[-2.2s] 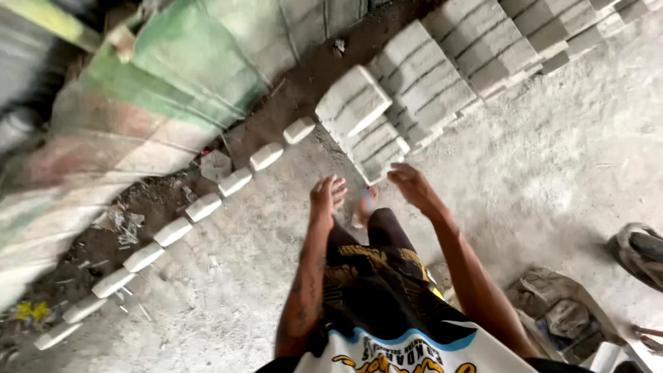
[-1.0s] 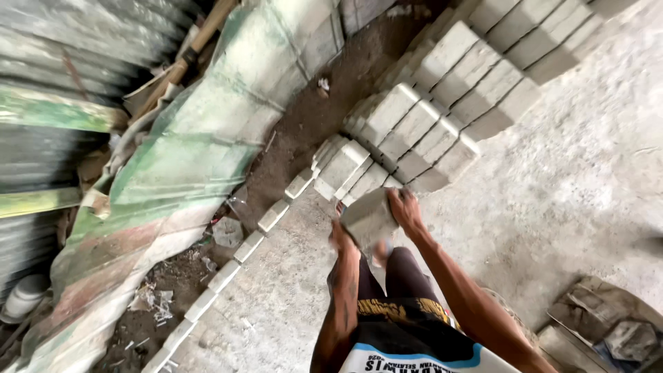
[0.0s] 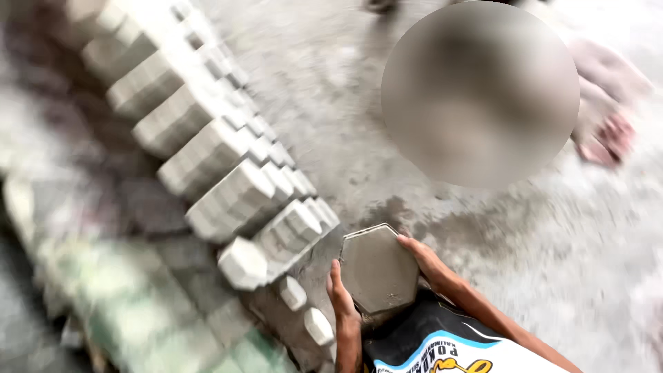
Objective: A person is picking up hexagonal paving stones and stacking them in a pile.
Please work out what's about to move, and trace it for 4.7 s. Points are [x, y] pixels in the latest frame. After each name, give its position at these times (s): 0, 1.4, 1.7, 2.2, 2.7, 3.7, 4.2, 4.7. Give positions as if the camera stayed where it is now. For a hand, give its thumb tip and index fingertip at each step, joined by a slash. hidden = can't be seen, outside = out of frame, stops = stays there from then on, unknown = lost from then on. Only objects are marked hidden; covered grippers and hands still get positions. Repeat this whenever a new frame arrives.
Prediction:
gray hexagonal paving stone: [378, 269] outside outside outside outside hidden hidden hidden
left hand: [333, 264]/[336, 259] outside outside outside outside unknown
right hand: [399, 237]/[391, 249] outside outside outside outside outside unknown

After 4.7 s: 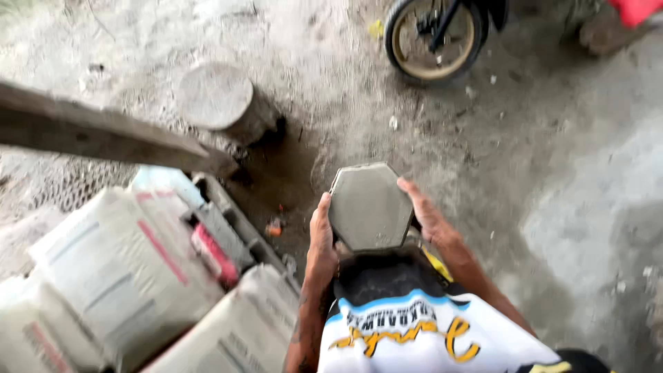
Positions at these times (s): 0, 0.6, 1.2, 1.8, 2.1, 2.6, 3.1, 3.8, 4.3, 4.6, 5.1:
gray hexagonal paving stone: [370, 207] outside outside outside outside outside outside outside outside outside outside
left hand: [325, 193]/[333, 208] outside outside outside outside outside outside outside outside outside outside
right hand: [403, 179]/[396, 180] outside outside outside outside outside outside outside outside outside outside

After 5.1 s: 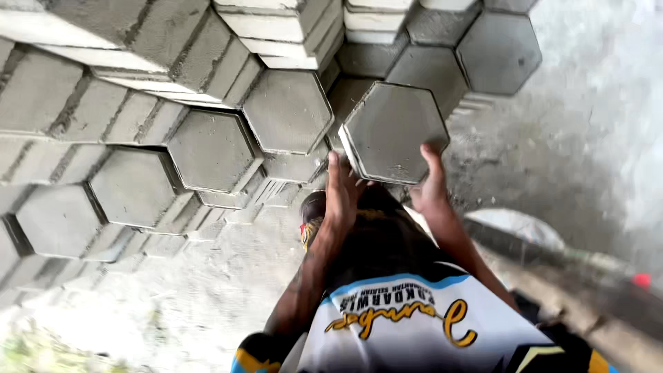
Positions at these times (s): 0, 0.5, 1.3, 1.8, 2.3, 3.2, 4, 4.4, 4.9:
gray hexagonal paving stone: [396, 133] [372, 77] [369, 70] [369, 78] [369, 78] hidden hidden hidden hidden
left hand: [330, 152]/[357, 144] [377, 97]/[355, 110] [375, 80]/[374, 100] [360, 146]/[356, 140] [245, 302]/[268, 292] outside outside outside outside
right hand: [419, 140]/[422, 136] [397, 95]/[394, 100] [384, 86]/[395, 130] [371, 146]/[378, 170] [281, 276]/[295, 283] outside outside outside outside

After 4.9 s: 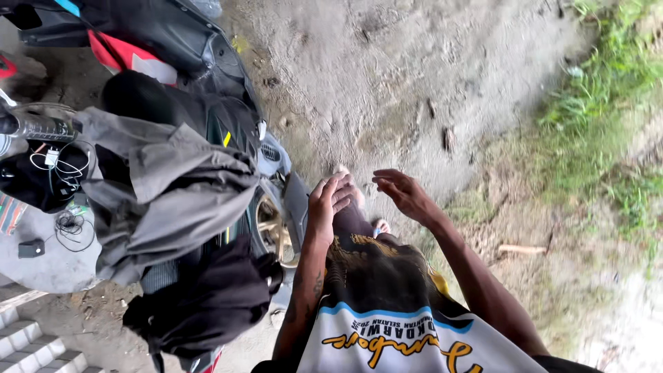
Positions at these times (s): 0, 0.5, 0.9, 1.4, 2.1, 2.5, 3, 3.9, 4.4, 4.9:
left hand: [335, 179]/[343, 174] outside outside outside outside outside outside outside outside outside
right hand: [376, 184]/[369, 175] outside outside outside outside outside outside outside outside outside

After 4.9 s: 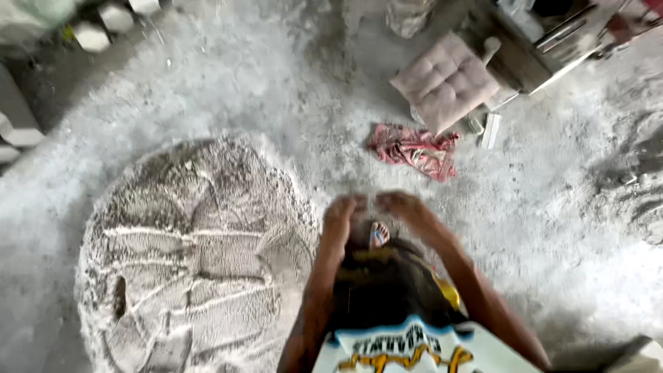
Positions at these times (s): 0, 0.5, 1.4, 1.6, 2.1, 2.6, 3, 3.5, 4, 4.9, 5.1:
gray hexagonal paving stone: hidden hidden outside outside outside outside outside outside outside [325, 5] [329, 40]
left hand: [355, 200]/[365, 200] [317, 20]/[328, 31] outside outside outside outside outside outside outside outside outside
right hand: [385, 202]/[377, 200] [334, 11]/[330, 23] outside outside outside outside outside outside outside outside outside

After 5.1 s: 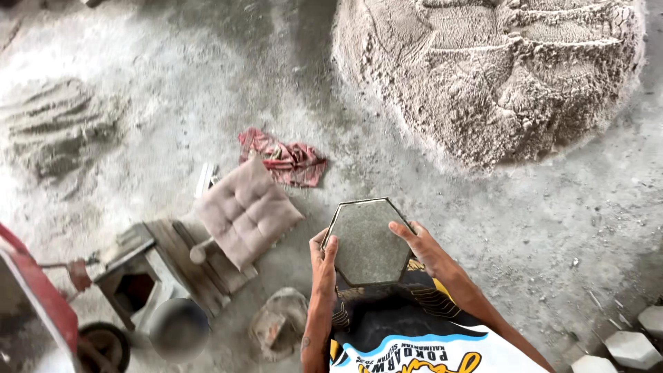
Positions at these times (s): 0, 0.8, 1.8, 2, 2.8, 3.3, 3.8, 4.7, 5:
gray hexagonal paving stone: [369, 241] [334, 54] outside outside outside outside outside outside outside
left hand: [331, 236]/[327, 230] outside outside outside outside outside outside outside outside
right hand: [396, 223]/[404, 227] outside outside outside outside outside outside outside outside

